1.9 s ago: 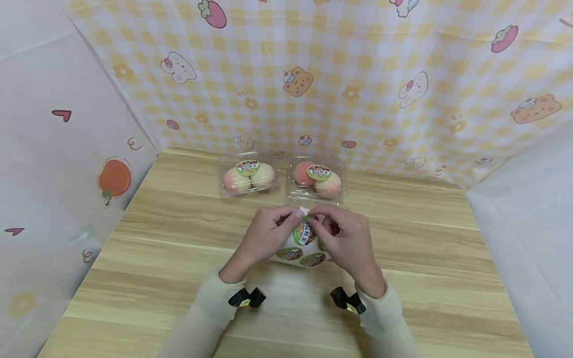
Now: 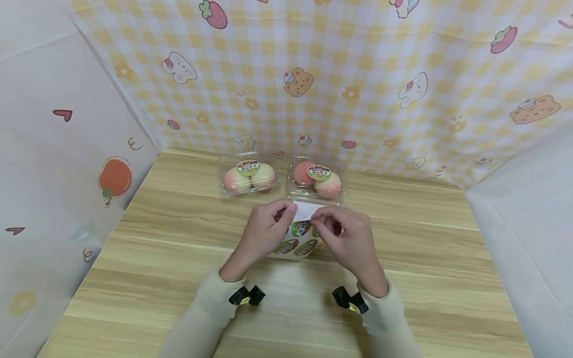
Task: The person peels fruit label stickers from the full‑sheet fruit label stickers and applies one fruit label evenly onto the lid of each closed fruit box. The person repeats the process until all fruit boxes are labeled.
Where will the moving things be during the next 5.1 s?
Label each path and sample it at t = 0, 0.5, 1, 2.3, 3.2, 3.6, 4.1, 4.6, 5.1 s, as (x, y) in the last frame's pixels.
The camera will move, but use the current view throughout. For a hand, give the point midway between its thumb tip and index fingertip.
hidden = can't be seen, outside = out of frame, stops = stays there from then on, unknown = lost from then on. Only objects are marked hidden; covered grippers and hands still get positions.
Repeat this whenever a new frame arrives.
white sheet of fruit label stickers: (296, 237) (291, 233) (286, 232) (286, 236) (247, 228) (232, 230) (218, 233) (213, 227) (209, 222)
oval green fruit label sticker: (301, 227) (299, 224) (298, 222) hidden (300, 215) (300, 214) (301, 214) (303, 213) (306, 211)
left hand: (292, 213) (287, 210) (282, 208) (262, 210) (219, 203) (197, 210) (180, 222) (170, 217) (162, 223)

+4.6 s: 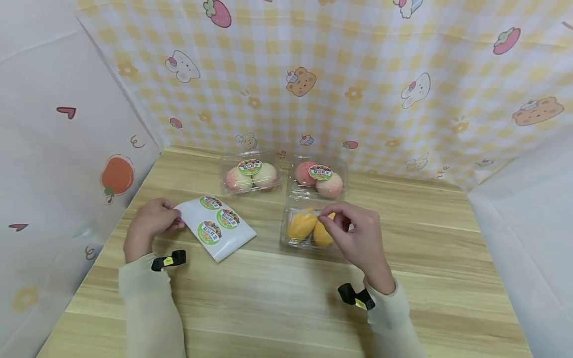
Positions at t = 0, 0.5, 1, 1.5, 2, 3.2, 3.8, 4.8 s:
left hand: (172, 215) (164, 221) (167, 223) (215, 194) (294, 207) (306, 219) (303, 213) (301, 213)
right hand: (318, 217) (320, 216) (324, 215) (328, 213) (325, 216) (315, 218) (309, 225) (319, 225)

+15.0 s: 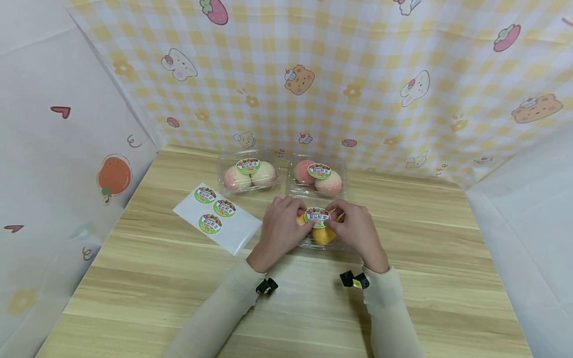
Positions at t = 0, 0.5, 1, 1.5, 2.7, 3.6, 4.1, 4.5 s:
left hand: (307, 218) (307, 218) (306, 218) (306, 218) (296, 214) (279, 208) stops
right hand: (325, 218) (325, 218) (325, 218) (324, 220) (335, 217) (351, 214) stops

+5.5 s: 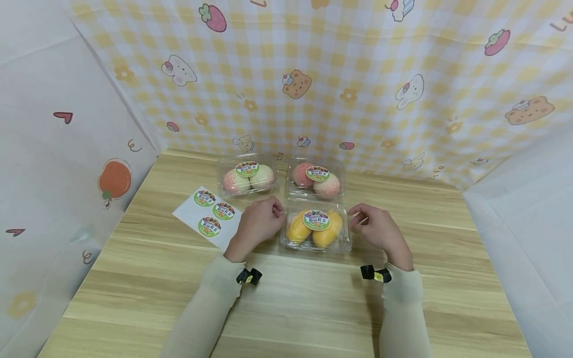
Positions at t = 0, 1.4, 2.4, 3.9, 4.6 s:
oval green fruit label sticker: (316, 220) (327, 223) (340, 224) (357, 226) (365, 228)
clear plastic box of yellow mangoes: (315, 228) (325, 230) (340, 232) (356, 233) (363, 235)
left hand: (278, 215) (288, 218) (304, 224) (326, 238) (335, 246)
right hand: (348, 222) (359, 223) (370, 223) (387, 225) (395, 227)

